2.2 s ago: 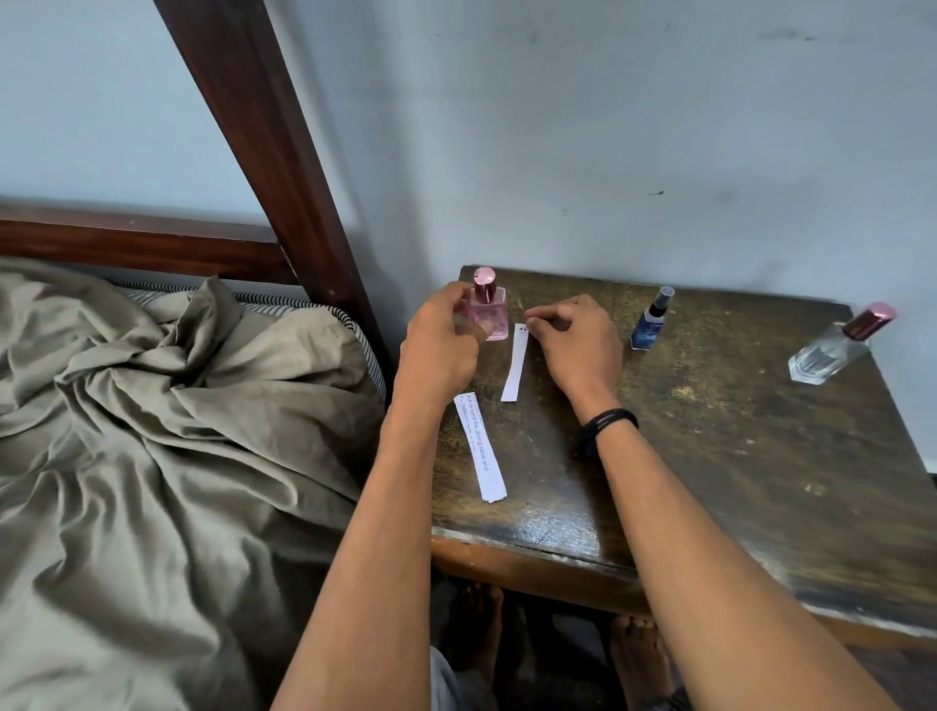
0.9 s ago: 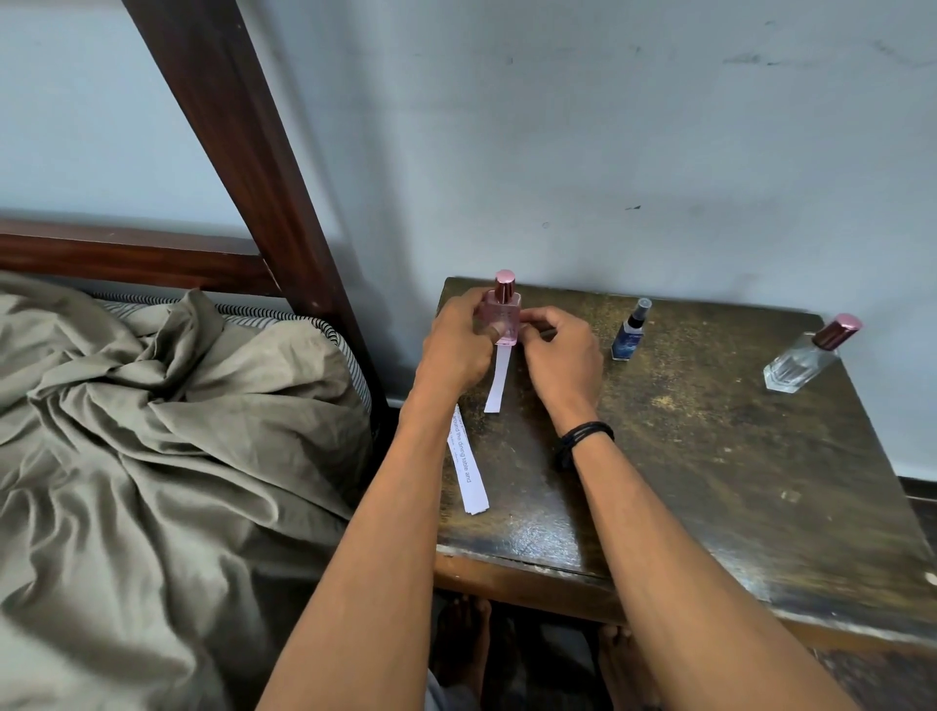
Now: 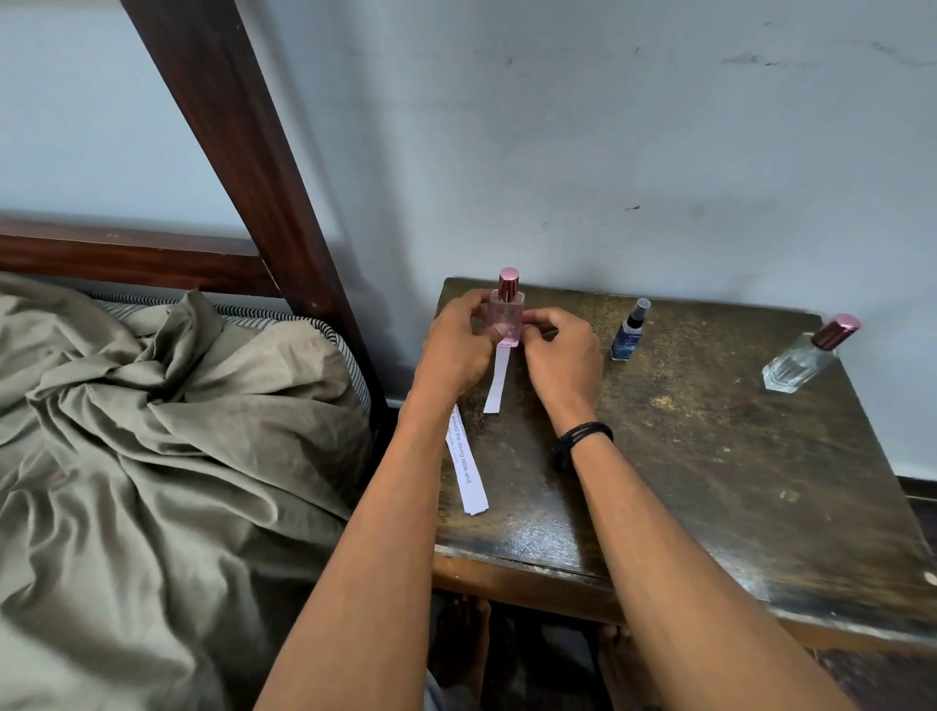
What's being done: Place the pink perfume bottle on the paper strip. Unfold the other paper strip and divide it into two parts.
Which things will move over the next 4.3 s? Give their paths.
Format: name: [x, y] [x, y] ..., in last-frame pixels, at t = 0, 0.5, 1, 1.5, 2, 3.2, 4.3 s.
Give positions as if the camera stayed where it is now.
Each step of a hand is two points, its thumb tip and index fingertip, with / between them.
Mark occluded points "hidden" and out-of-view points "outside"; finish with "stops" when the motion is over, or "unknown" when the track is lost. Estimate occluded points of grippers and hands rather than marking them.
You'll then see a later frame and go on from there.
folded paper strips with writing: [466, 462] [466, 462] [466, 462] [460, 458] [463, 460] [489, 453] [455, 494]
left hand: [508, 326]/[501, 297] [440, 329]/[443, 299] [424, 391]/[438, 386] [435, 436]/[449, 402] [439, 442]/[449, 404] [471, 437]/[449, 407] [463, 459]/[492, 413]
right hand: [526, 321]/[518, 316] [560, 323]/[551, 305] [477, 524]/[469, 475] [464, 501]/[464, 461] [474, 458]/[470, 447] [512, 413]/[505, 418] [513, 409]/[503, 409]

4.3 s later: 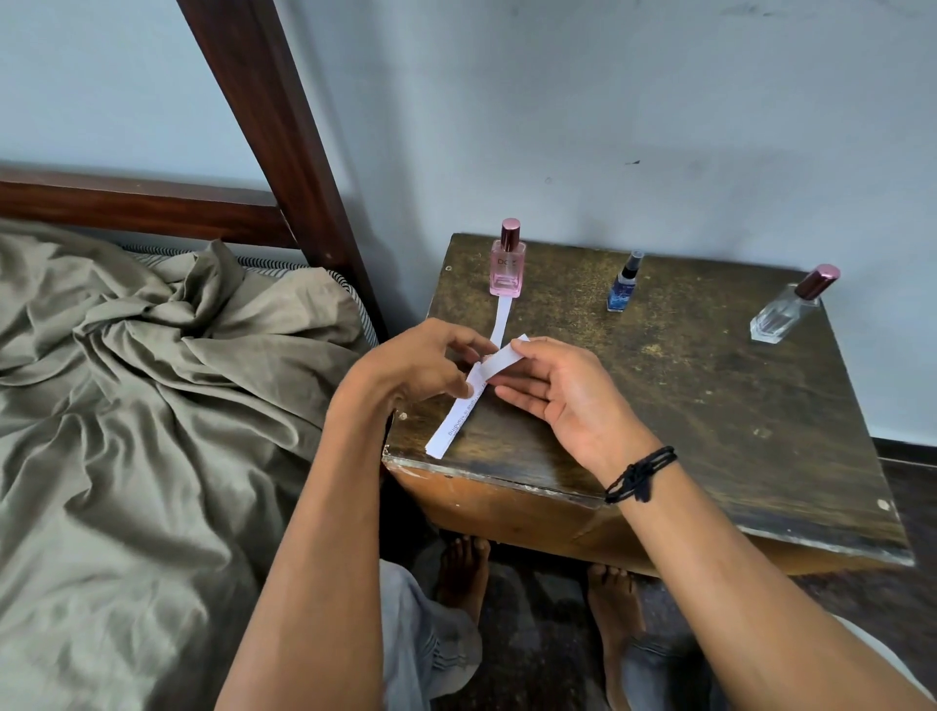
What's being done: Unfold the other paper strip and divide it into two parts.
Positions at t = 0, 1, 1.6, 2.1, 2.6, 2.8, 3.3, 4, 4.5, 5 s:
folded paper strips with writing: [455, 416] [457, 411] [458, 397] [468, 403] [501, 427] stops
white paper strip: [501, 359] [506, 346] [602, 292] [559, 329] [559, 335] [554, 349] [561, 397] [563, 412] stops
left hand: [465, 394]/[492, 354] [461, 378]/[472, 368] [446, 369]/[459, 357] [466, 348]/[454, 337] [518, 333]/[516, 321] [514, 326]/[512, 312] [537, 363]/[543, 352] [535, 367]/[538, 351] [548, 352]/[553, 344] [546, 344]/[551, 338]
right hand: [510, 348]/[502, 348] [533, 334]/[531, 332] [635, 292]/[638, 293] [586, 333]/[598, 322] [582, 347]/[587, 340] [582, 368]/[581, 373] [574, 425]/[591, 435] [577, 383]/[601, 389] [595, 349]/[615, 347] [603, 340]/[624, 337]

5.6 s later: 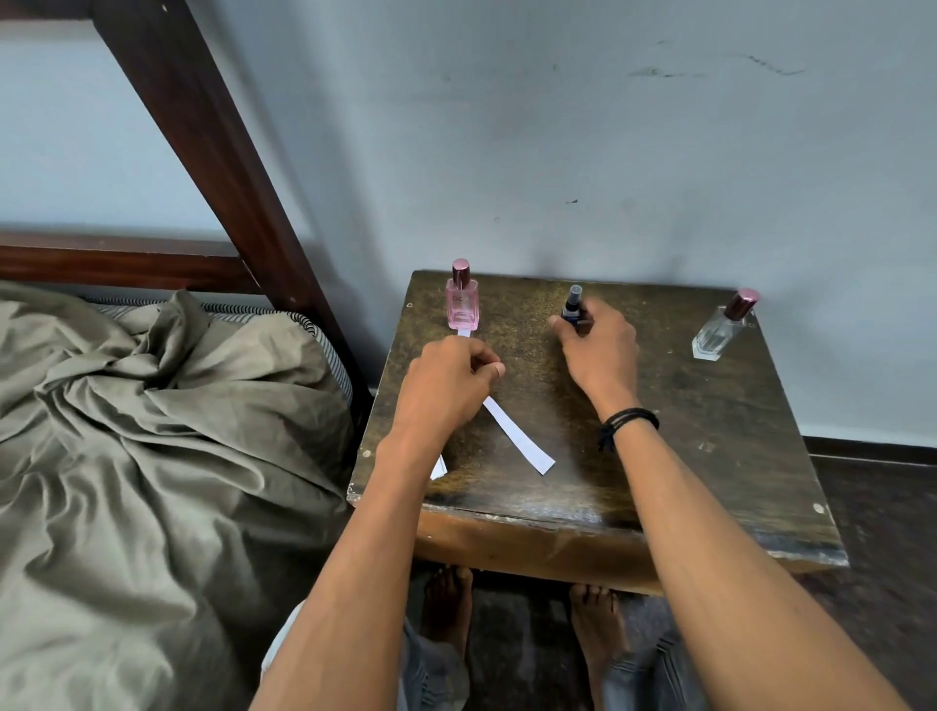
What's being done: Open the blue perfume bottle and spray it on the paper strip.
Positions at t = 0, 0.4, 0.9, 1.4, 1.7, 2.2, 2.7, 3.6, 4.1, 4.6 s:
small blue spray bottle: [572, 311] [535, 326] [525, 365] [534, 363] [540, 359] [538, 358] [539, 357] [553, 359] stops
small clear plastic cap: [575, 292] [526, 300] [504, 346] [506, 343] [503, 345] [500, 346] [500, 346] [448, 365] [453, 385] [458, 405]
left hand: [499, 364]/[501, 366] [497, 329]/[498, 323] [501, 338]/[503, 324] [499, 335]/[506, 334] [499, 335]/[501, 339] [499, 335]/[499, 340] [497, 334]/[499, 336] [453, 356]/[453, 353] [470, 413]/[476, 401] [478, 385]/[476, 384]
right hand: [555, 316]/[566, 311] [516, 335]/[519, 326] [506, 378]/[504, 358] [511, 346]/[506, 370] [508, 350]/[510, 370] [507, 352]/[511, 369] [505, 348]/[510, 367] [529, 352]/[531, 368] [527, 356]/[529, 372] [535, 338]/[519, 352]

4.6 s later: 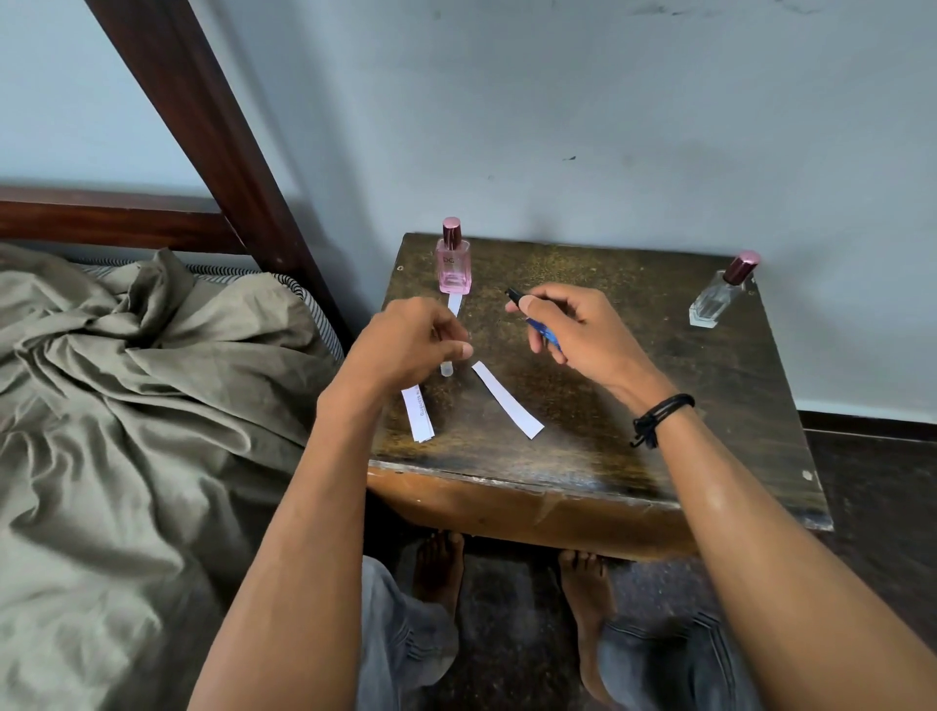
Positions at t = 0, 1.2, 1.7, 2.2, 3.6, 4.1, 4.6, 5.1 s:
small blue spray bottle: [539, 324] [555, 335] [559, 334] [554, 341] [539, 359] [534, 360] [531, 383] [532, 385]
white paper strip: [507, 400] [514, 400] [516, 395] [510, 387] [511, 380] [504, 379] [496, 368] [498, 366]
left hand: [468, 348]/[466, 347] [484, 378]/[494, 371] [490, 366]/[502, 361] [478, 346]/[496, 344] [484, 335]/[495, 328] [479, 331]/[491, 325] [479, 337]/[489, 328] [482, 345]/[489, 333]
right hand: [526, 299]/[510, 314] [541, 307]/[521, 294] [545, 304]/[520, 290] [538, 313]/[518, 302] [539, 353]/[521, 346] [532, 356]/[517, 347] [515, 376]/[506, 362] [515, 378]/[508, 365]

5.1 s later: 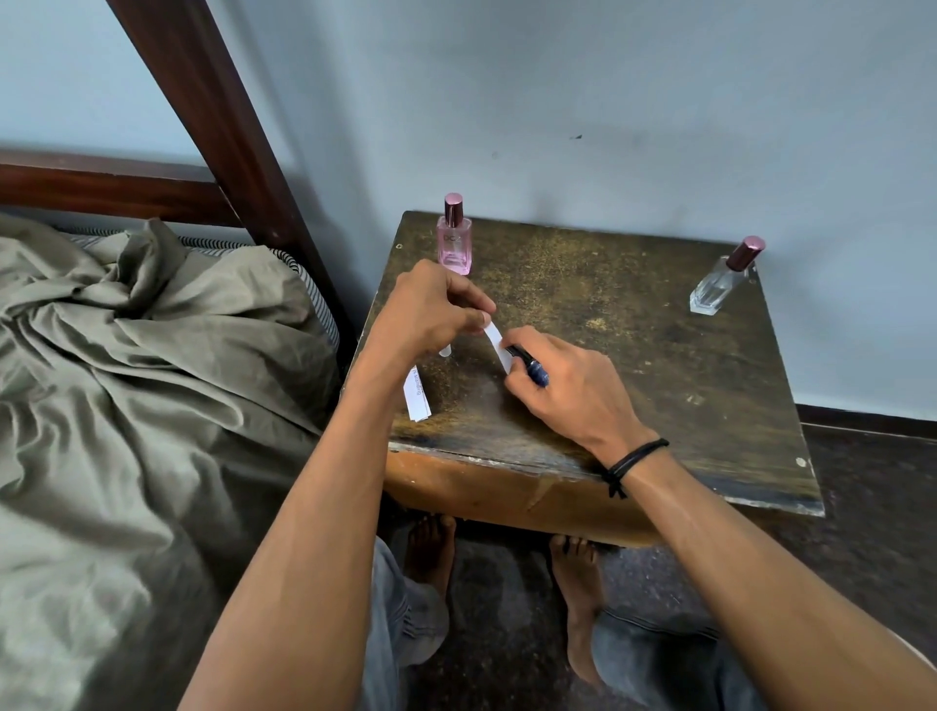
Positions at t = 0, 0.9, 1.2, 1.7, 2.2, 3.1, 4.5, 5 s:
small blue spray bottle: [531, 367] [530, 368] [525, 376] [526, 377] [535, 362] [532, 364] [575, 292] [585, 284]
white paper strip: [498, 346] [487, 364] [486, 357] [490, 353] [474, 356] [481, 343] [516, 334] [541, 322]
left hand: [482, 325]/[489, 313] [462, 322]/[469, 313] [462, 320]/[469, 312] [461, 319]/[470, 310] [449, 308]/[463, 302] [466, 289]/[475, 286] [499, 287]/[510, 288] [520, 283]/[530, 282]
right hand: [515, 359]/[508, 347] [517, 358]/[504, 343] [509, 366]/[502, 354] [510, 371]/[508, 366] [521, 356]/[510, 341] [515, 357]/[505, 343] [572, 291]/[558, 274] [583, 285]/[570, 269]

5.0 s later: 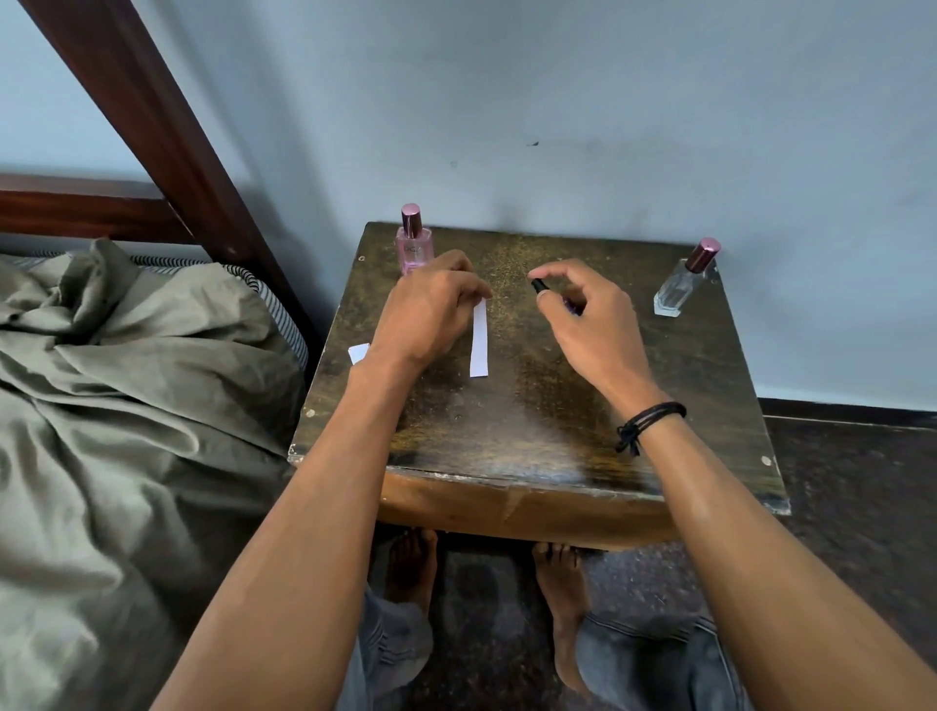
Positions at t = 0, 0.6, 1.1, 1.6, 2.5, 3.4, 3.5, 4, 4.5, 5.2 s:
small blue spray bottle: [546, 292] [559, 286] [570, 300] [551, 300] [496, 354] [491, 347] [491, 347] [495, 338] [554, 309] [634, 319]
small clear plastic cap: [407, 361] [407, 361] [407, 361] [407, 361] [431, 305] [460, 329] [462, 329] [471, 323] [541, 272] [650, 294]
white paper strip: [479, 339] [504, 323] stops
left hand: [482, 292]/[492, 291] [504, 289]/[511, 284] [486, 315]/[494, 305] [462, 285]/[466, 281] [434, 313]/[435, 295] [454, 336]/[458, 320] [454, 335]/[456, 319] [467, 326]/[470, 311] [493, 300]/[493, 276] [486, 343]/[489, 332]
right hand: [544, 293]/[530, 276] [555, 286]/[542, 271] [564, 269]/[563, 251] [545, 270]/[540, 266] [475, 337]/[476, 331] [468, 346]/[476, 333] [468, 345]/[476, 332] [477, 341]/[485, 330] [546, 319]/[545, 285] [625, 330]/[632, 303]

